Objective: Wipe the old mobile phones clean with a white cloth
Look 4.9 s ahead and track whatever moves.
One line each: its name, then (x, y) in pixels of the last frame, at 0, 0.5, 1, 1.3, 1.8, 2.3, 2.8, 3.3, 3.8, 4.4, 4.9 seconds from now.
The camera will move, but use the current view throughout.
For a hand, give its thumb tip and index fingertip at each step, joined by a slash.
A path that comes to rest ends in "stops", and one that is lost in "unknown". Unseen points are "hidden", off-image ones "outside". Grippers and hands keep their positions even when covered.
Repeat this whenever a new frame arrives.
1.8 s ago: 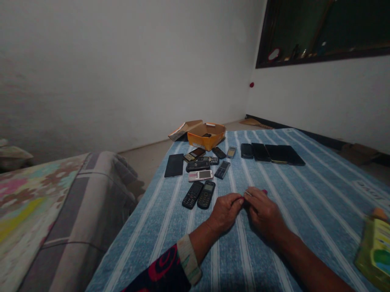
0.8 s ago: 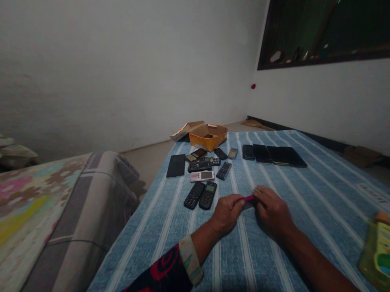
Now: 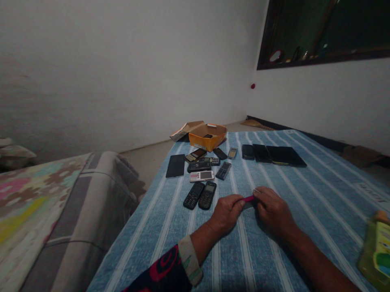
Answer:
right hand: (260, 200)/(250, 196) (266, 198)/(256, 195) (256, 203)/(245, 199) (264, 199)/(254, 194) (251, 205)/(242, 201) (261, 201)/(251, 195) (261, 201)/(252, 196) (254, 203)/(246, 201) (245, 208)/(236, 204) (250, 205)/(242, 203) (248, 208)/(238, 204)

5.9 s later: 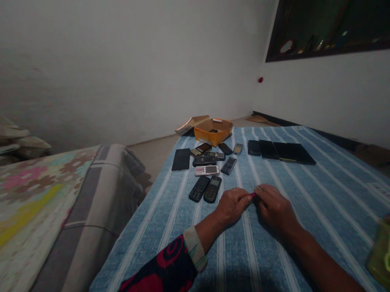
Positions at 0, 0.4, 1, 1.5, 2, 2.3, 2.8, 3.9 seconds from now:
right hand: (260, 197)/(252, 193) (270, 194)/(261, 188) (275, 192)/(266, 186) (274, 193)/(266, 185) (275, 191)/(267, 183) (274, 193)/(265, 185) stops

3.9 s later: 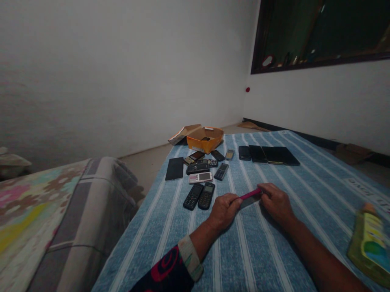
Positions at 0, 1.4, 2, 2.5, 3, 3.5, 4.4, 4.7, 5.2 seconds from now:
right hand: (264, 194)/(255, 187) (263, 193)/(254, 186) (263, 193)/(255, 187) (262, 193)/(255, 186) (263, 193)/(255, 186) (252, 199)/(242, 195) (253, 197)/(243, 193) (258, 195)/(249, 191) (258, 196)/(248, 193)

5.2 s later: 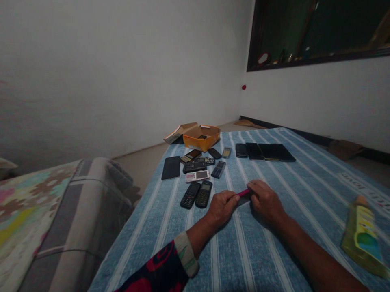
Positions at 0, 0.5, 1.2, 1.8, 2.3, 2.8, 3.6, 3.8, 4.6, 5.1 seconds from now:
pink mobile phone: (244, 195) (242, 195) (237, 199) (238, 200) (241, 195) (239, 194) (239, 185) stops
small white cloth: hidden hidden (254, 187) (254, 187) (251, 184) (248, 181) (245, 190) (247, 186) hidden hidden
left hand: (239, 197)/(240, 206) (238, 196)/(240, 206) (239, 208)/(244, 205) (239, 207)/(243, 207) (238, 204)/(242, 203) (237, 200)/(242, 197) (241, 180)/(243, 187) (242, 177)/(245, 188) stops
right hand: (255, 194)/(246, 191) (250, 195)/(240, 194) (244, 201)/(234, 197) (244, 202)/(233, 197) (256, 193)/(244, 186) (250, 195)/(239, 187) (247, 188)/(241, 181) (250, 184)/(244, 177) (249, 184)/(239, 174) (247, 186)/(237, 174)

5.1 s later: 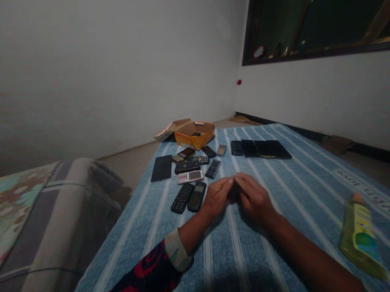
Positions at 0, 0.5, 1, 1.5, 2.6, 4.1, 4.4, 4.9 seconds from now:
small white cloth: hidden hidden hidden hidden (237, 176) (253, 174) (242, 173) (246, 174)
right hand: (243, 189)/(231, 176) (243, 187)/(230, 176) (242, 187)/(229, 176) (241, 188)/(229, 177) (239, 190)/(230, 181) (241, 190)/(229, 181) (245, 186)/(234, 177) (251, 181)/(238, 173)

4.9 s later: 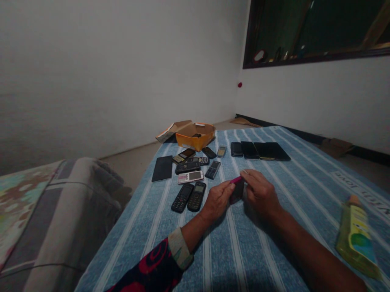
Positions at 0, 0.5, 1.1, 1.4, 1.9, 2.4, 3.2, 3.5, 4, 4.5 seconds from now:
pink mobile phone: (237, 187) (236, 191) (240, 187) (241, 187) (238, 192) (239, 191) (231, 196) (233, 192) (231, 193) (234, 190)
small white cloth: (245, 174) (253, 174) (252, 181) (251, 184) (254, 177) (256, 176) (245, 182) (252, 180) (246, 181) (256, 178)
left hand: (236, 183)/(241, 188) (236, 187)/(240, 193) (236, 200)/(239, 198) (236, 196)/(238, 201) (236, 194)/(237, 202) (235, 195)/(238, 201) (231, 194)/(234, 198) stops
right hand: (250, 182)/(237, 174) (241, 188)/(230, 181) (254, 181)/(243, 174) (254, 182)/(247, 175) (245, 187)/(237, 185) (246, 188)/(237, 183) (237, 198)/(226, 189) (243, 191)/(234, 184) (236, 197)/(226, 189) (247, 190)/(236, 181)

